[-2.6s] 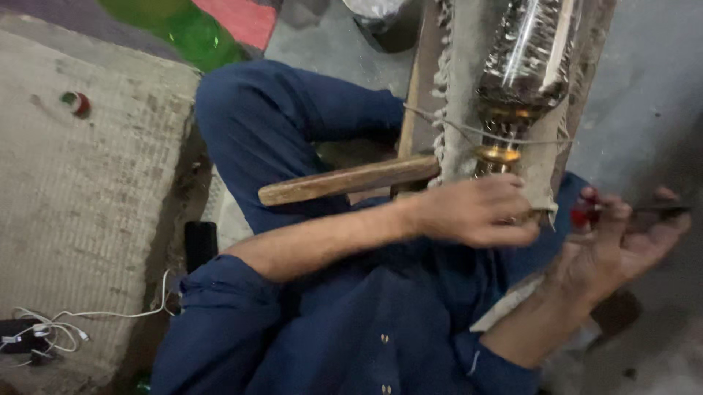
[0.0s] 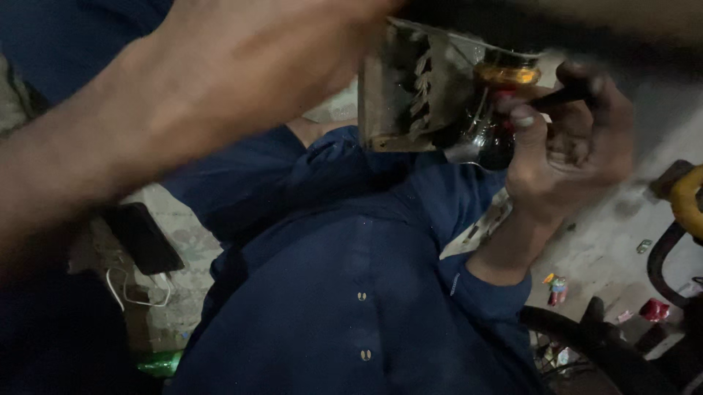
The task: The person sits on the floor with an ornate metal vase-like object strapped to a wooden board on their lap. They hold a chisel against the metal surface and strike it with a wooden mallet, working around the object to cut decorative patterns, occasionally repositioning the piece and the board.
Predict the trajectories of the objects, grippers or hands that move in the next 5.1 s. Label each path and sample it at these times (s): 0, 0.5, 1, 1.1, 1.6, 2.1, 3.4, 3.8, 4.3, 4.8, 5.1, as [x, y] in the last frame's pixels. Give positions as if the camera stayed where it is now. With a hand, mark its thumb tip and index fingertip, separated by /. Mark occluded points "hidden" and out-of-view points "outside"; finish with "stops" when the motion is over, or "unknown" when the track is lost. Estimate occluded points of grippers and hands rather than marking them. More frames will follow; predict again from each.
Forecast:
wooden mallet stick: hidden outside [492, 0] outside [494, 8] outside hidden outside outside outside outside
dark metal chisel: [551, 99] [563, 106] [572, 97] [567, 96] [563, 100] [564, 99] [563, 90] [562, 87] [546, 83] [555, 85] [565, 79]
right hand: [531, 94]/[568, 80] [534, 95]/[582, 83] [539, 104]/[597, 71] [535, 109]/[595, 72] [534, 98]/[581, 74] [532, 107]/[577, 70] [544, 92]/[573, 67] [541, 95]/[578, 59] [526, 93]/[558, 57] [542, 90]/[570, 53] [544, 93]/[579, 52]

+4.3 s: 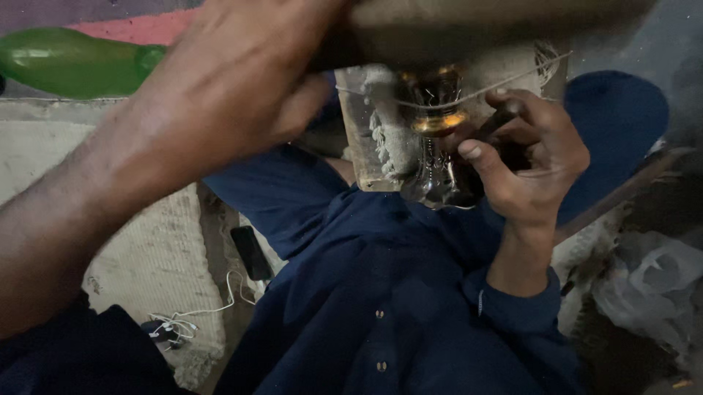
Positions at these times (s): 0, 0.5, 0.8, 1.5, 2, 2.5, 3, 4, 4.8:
wooden mallet stick: [379, 31] [351, 42] [389, 13] outside [321, 44] [316, 184] [288, 194] [295, 132] [271, 124]
dark metal chisel: [489, 127] [485, 130] [497, 123] [513, 118] [529, 111] [633, 130] [657, 153] [434, 149] [437, 149]
ornate engraved metal vase: [428, 75] [428, 75] [428, 75] [428, 75] [428, 75] [428, 75] [436, 17] [436, 114] [436, 114]
left hand: [309, 58]/[356, 0] [313, 45]/outside [329, 32]/outside [355, 40]/outside [286, 87]/[345, 9] [348, 197]/[347, 147] [475, 212]/[490, 215] [299, 175]/[283, 119] [284, 113]/[299, 104]
right hand: [465, 140]/[500, 100] [468, 137]/[499, 98] [476, 138]/[507, 96] [494, 130]/[531, 88] [524, 121]/[549, 87] [613, 139]/[645, 114] [624, 146]/[671, 132] [428, 145]/[432, 126] [423, 151]/[442, 134]

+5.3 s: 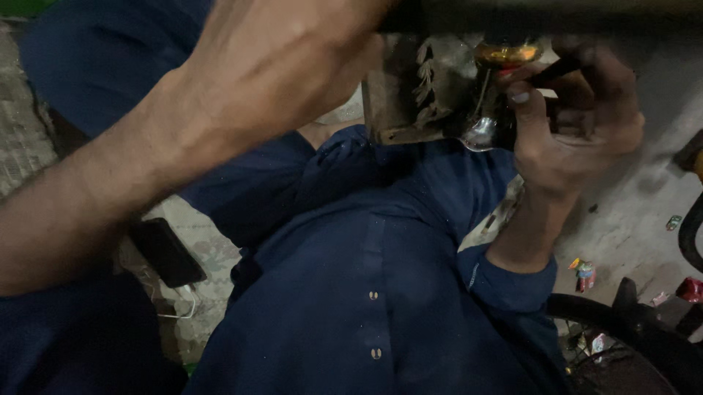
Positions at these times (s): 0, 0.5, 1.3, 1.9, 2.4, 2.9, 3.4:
wooden mallet stick: [428, 13] outside outside outside outside outside outside
dark metal chisel: [547, 74] [556, 69] [586, 62] [575, 68] [575, 67] [585, 64] [593, 64]
left hand: [359, 2]/outside outside unknown
right hand: [527, 72]/[565, 48] [533, 73]/[567, 47] [550, 68]/[599, 37] [536, 81]/[596, 45] [542, 74]/[588, 46] [555, 74]/[597, 31] [559, 72]/[608, 34]

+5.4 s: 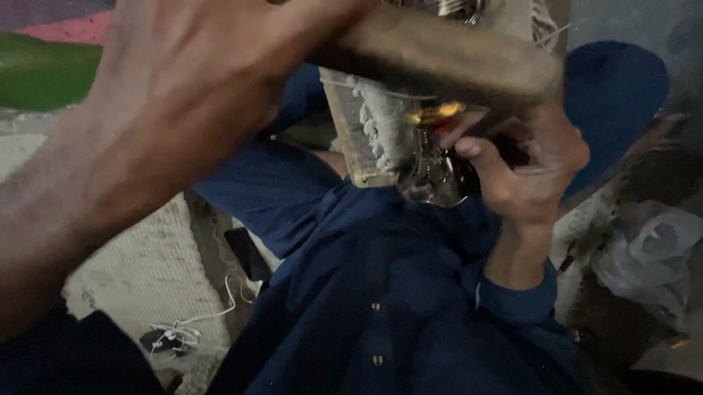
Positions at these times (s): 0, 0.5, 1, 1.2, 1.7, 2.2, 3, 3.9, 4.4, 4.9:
wooden mallet stick: [341, 35] [336, 5] [335, 15] [277, 38] [295, 177] [295, 177] [294, 123] [316, 97] [342, 81] hidden
dark metal chisel: [481, 126] [504, 115] [500, 109] [579, 81] [604, 112] [608, 130] [422, 144] [434, 142] [426, 139] [426, 141]
ornate engraved metal vase: [445, 13] [445, 13] [445, 13] [445, 13] [445, 13] [396, 22] [319, 131] stops
left hand: [276, 40]/outside outside [312, 2]/outside [238, 92]/[279, 13] [380, 204]/[382, 175] [448, 201]/[469, 206] [285, 182]/[264, 134] [257, 113]/[270, 96] [276, 115]/[277, 91] unknown
right hand: [462, 128]/[485, 93] [479, 129]/[510, 84] [484, 118]/[514, 79] [561, 98]/[586, 63] [583, 125]/[623, 84] [570, 130]/[612, 112] [412, 141]/[423, 125] [420, 136]/[443, 122] [419, 139]/[433, 116] [413, 136]/[425, 120]

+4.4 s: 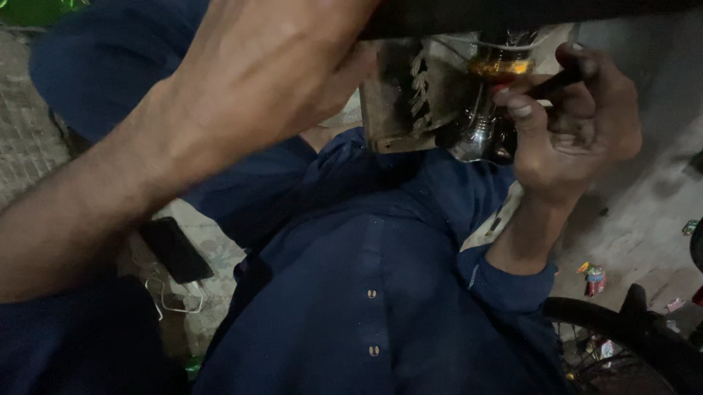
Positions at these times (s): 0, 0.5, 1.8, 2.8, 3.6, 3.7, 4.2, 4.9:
wooden mallet stick: [423, 15] hidden [302, 48] [348, 199] stops
dark metal chisel: [549, 84] [548, 86] [638, 78] [556, 129] [572, 54] [563, 48] outside outside
ornate engraved metal vase: [505, 44] [505, 44] [505, 44] [505, 44] outside outside outside outside
wooden board: [439, 88] [439, 88] [439, 88] outside outside outside outside outside
fringed beige cloth: [445, 79] [445, 79] [445, 79] hidden hidden outside stops
thin tie string: [502, 47] [502, 47] [502, 47] [502, 47] [502, 47] [502, 47] outside outside
right hand: [532, 86]/[575, 57] [527, 82]/[556, 63] [632, 74]/[638, 61] [536, 112]/[554, 92] [547, 21]/outside [544, 33]/outside outside outside

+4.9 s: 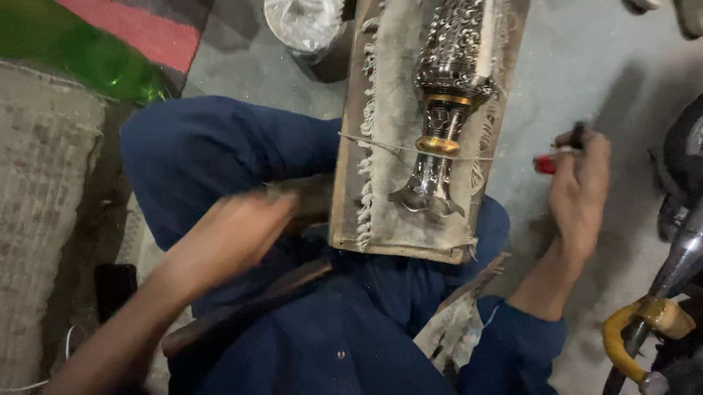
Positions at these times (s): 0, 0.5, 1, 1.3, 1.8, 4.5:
wooden mallet stick: [250, 305] [247, 289] [222, 197] [273, 146] [289, 119] hidden
dark metal chisel: [573, 140] [542, 103] [504, 107] [485, 100] [482, 94] [489, 95]
left hand: [275, 231]/[273, 222] [244, 312]/[247, 274] [232, 252]/[236, 208] [287, 207]/[276, 158] [286, 191]/[283, 127] [300, 57]/[319, 51]
right hand: [562, 145]/[566, 140] [548, 107]/[546, 98] [481, 107]/[516, 89] [464, 104]/[494, 84] [460, 99]/[495, 85] [465, 99]/[502, 79]

